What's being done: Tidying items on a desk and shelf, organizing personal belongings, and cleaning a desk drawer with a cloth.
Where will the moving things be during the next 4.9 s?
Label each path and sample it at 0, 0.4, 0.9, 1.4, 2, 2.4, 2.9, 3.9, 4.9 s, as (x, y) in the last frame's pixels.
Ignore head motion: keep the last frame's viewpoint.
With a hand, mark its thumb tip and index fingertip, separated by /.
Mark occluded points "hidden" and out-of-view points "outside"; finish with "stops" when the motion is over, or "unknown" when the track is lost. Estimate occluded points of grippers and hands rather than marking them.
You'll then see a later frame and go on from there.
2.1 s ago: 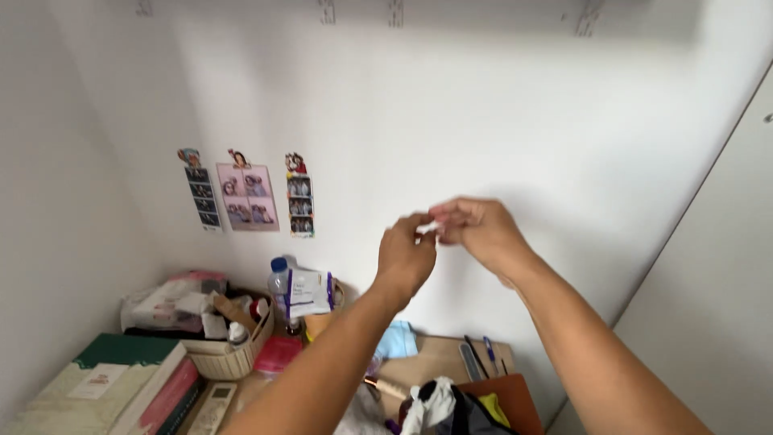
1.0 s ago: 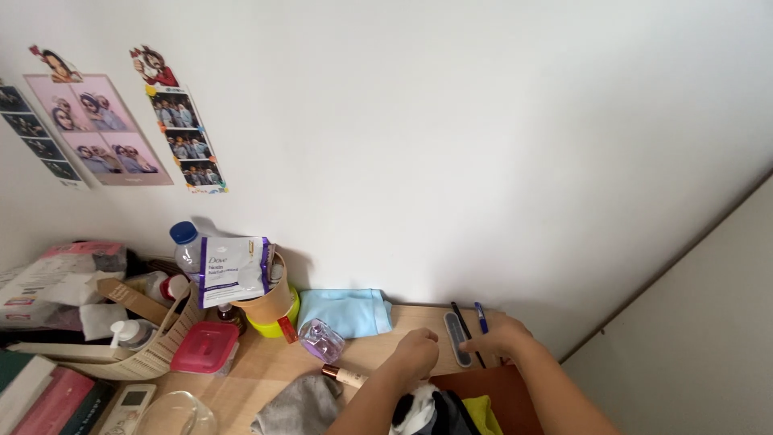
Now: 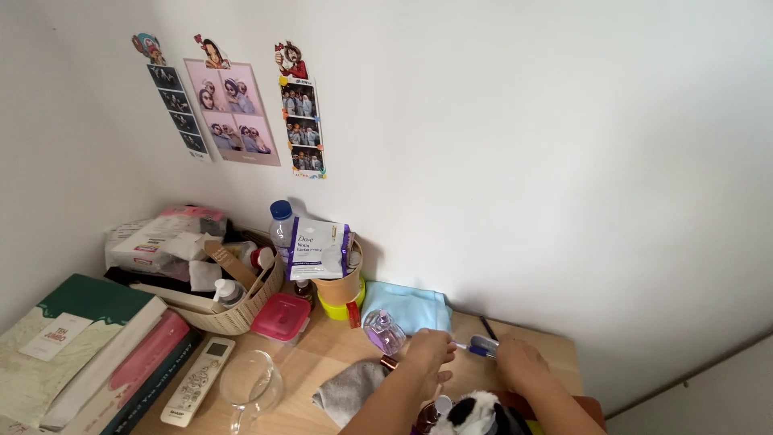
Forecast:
bunch of pens and grey nail file: (483, 346) (484, 335) (358, 317) (222, 317) (254, 237) (253, 245) (249, 248) stops
panda sleep mask: (472, 413) (472, 413) (472, 413) (472, 413) (472, 413) (472, 413) (472, 413) (472, 413) outside
left hand: (449, 338)/(450, 339) (436, 346)/(441, 345) (375, 284)/(395, 292) (245, 288)/(269, 295) (230, 271)/(246, 259) (235, 270)/(248, 259) (222, 275)/(241, 265) (447, 393)/(452, 374) (411, 408)/(408, 393)
right hand: (507, 358)/(507, 352) (507, 352)/(505, 342) (400, 335)/(407, 310) (259, 324)/(260, 320) (273, 254)/(286, 261) (267, 274)/(281, 264) (265, 245)/(265, 242) (506, 385)/(490, 369) (473, 406)/(459, 376)

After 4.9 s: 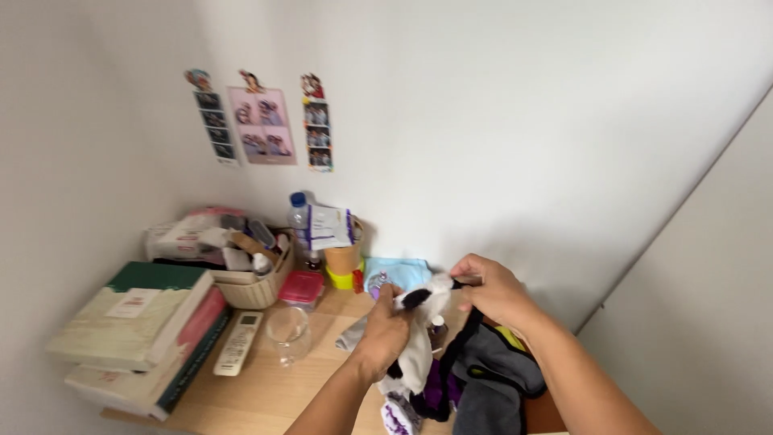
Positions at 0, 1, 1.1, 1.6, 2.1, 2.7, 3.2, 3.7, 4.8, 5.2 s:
panda sleep mask: (417, 332) (349, 406) (367, 406) outside outside outside outside hidden hidden hidden
brown leather notebook: (542, 408) (542, 408) (542, 408) (542, 408) (542, 408) (542, 408) (542, 408) (542, 408) (541, 365) (559, 371)
grey and yellow cleaning cloth: (495, 375) (495, 375) (495, 375) (495, 375) (495, 375) (495, 375) (495, 375) (495, 375) (474, 363) (464, 368)
left hand: (417, 306)/(413, 301) (343, 317)/(354, 318) (357, 309)/(361, 326) (572, 371)/(579, 375) outside outside outside (522, 402)/(522, 382) (522, 400)/(520, 378) (493, 408)/(494, 384)
right hand: (457, 297)/(446, 281) (409, 292)/(408, 289) (412, 295)/(412, 290) (609, 345)/(608, 346) outside outside outside (580, 387)/(567, 377) (543, 353)/(546, 360) (574, 361)/(568, 365)

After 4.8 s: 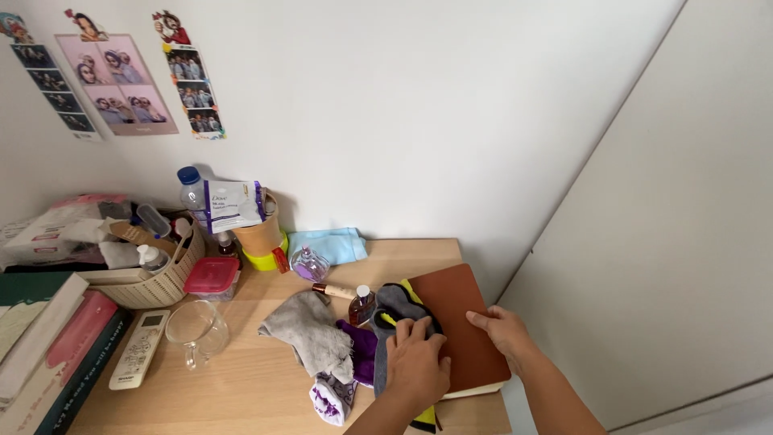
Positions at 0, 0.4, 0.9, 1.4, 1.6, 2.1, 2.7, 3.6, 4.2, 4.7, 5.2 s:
brown leather notebook: (459, 329) (474, 333) (484, 323) (294, 287) (127, 315) outside outside outside stops
purple perfume bottle: (309, 263) (309, 263) (309, 263) (309, 263) (309, 263) (309, 263) (309, 263) (309, 263) (309, 263) (309, 263) (326, 270)
left hand: (444, 365)/(443, 342) (418, 376)/(421, 351) (432, 342)/(427, 339) (221, 319)/(248, 294) (14, 342)/(65, 333) outside outside outside (258, 348)/(269, 335) (324, 297)/(312, 278) (336, 275)/(318, 263)
right hand: (468, 313)/(473, 318) (497, 316)/(493, 320) (511, 304)/(521, 308) (337, 250)/(337, 244) (177, 272)/(189, 267) (14, 288)/(28, 284) (9, 293)/(42, 293) (62, 314)/(86, 311) (363, 293)/(355, 288) (370, 302)/(369, 294) (369, 301)/(370, 287)

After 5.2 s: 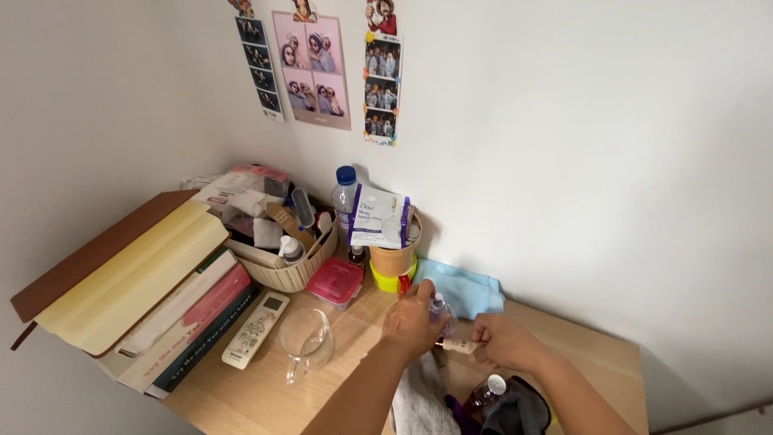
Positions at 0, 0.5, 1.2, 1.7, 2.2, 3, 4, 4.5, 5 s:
purple perfume bottle: (438, 313) (390, 301) (367, 288) (361, 295) stops
beige cosmetic tube: (458, 346) (431, 297) (389, 285) (384, 273) stops
small amber bottle: (487, 393) (487, 393) (487, 393) (487, 393) (471, 393) (391, 308) (388, 289) stops
light grey sock: (420, 396) (420, 396) (420, 396) (420, 396) (413, 385) (418, 383) (421, 383) (387, 396) outside
purple and white patterned sock: (463, 417) (463, 417) (463, 417) (463, 417) (463, 417) (463, 417) (463, 417) outside (412, 362)
grey and yellow cleaning cloth: (519, 411) (519, 411) (519, 411) (519, 411) (519, 411) hidden outside outside outside
left hand: (447, 320)/(431, 295) (386, 300)/(380, 286) (379, 290)/(369, 279) (389, 326)/(381, 309) (422, 389)/(412, 374) (370, 370)/(373, 353) (411, 374)/(388, 339) (374, 374)/(359, 336) (402, 416)/(393, 362)
right hand: (475, 360)/(480, 343) (442, 302)/(438, 290) (411, 289)/(394, 272) (427, 296)/(415, 289) (488, 393)/(475, 369) (406, 305)/(398, 289) (496, 421)/(518, 374) outside/(461, 407) (415, 394)/(412, 364)

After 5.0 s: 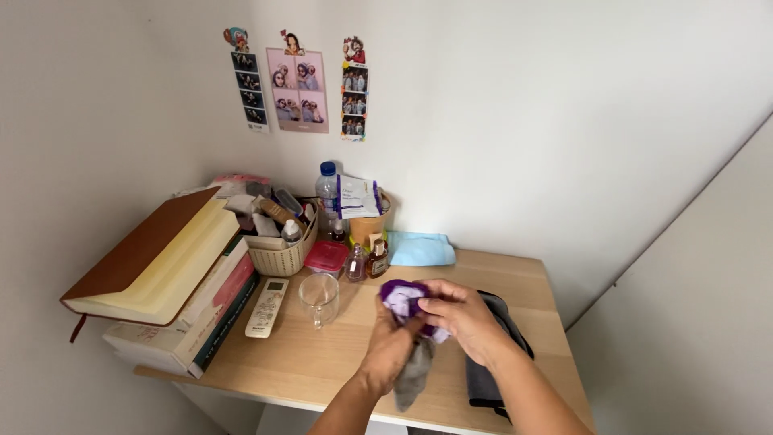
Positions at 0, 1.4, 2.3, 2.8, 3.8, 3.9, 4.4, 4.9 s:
light grey sock: (414, 369) (464, 349) (439, 397) (362, 413) (413, 326) (421, 321) (429, 316) (429, 316)
purple and white patterned sock: (411, 304) (472, 299) (441, 351) (352, 361) (405, 278) (415, 275) (438, 284) (438, 284)
grey and yellow cleaning cloth: (498, 356) (503, 276) (578, 371) (420, 377) (494, 305) (472, 336) (502, 277) (387, 319)
left hand: (422, 321)/(404, 295) (459, 315)/(453, 293) (429, 361)/(422, 335) (346, 378)/(336, 351) (394, 287)/(391, 274) (402, 283)/(398, 267) (400, 301)/(384, 278) (324, 311)/(331, 315)
right hand: (428, 303)/(421, 288) (480, 286)/(481, 270) (559, 379)/(568, 360) (391, 399)/(381, 376) (480, 323)/(462, 302) (456, 360)/(435, 360) (527, 289)/(508, 276) (382, 329)/(382, 291)

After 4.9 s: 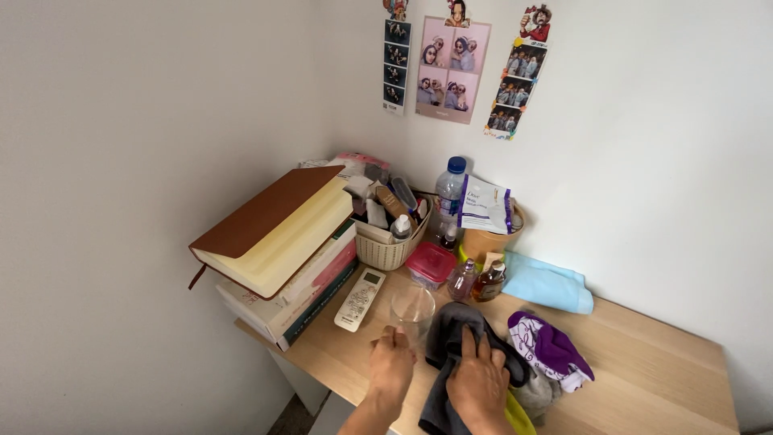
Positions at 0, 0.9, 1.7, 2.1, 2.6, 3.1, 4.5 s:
grey and yellow cleaning cloth: (469, 362) (409, 396) outside outside outside outside (653, 387)
clear glass mug: (411, 313) (339, 327) (361, 358) (349, 361) (360, 335) (396, 354) (616, 363)
left hand: (400, 329)/(405, 334) (327, 349)/(334, 353) (341, 377)/(354, 385) (331, 379)/(343, 391) (350, 352)/(360, 367) (372, 372)/(376, 374) (583, 376)/(583, 383)
right hand: (459, 370)/(468, 326) (417, 384)/(394, 377) outside outside outside/(438, 416) outside (653, 391)/(665, 363)

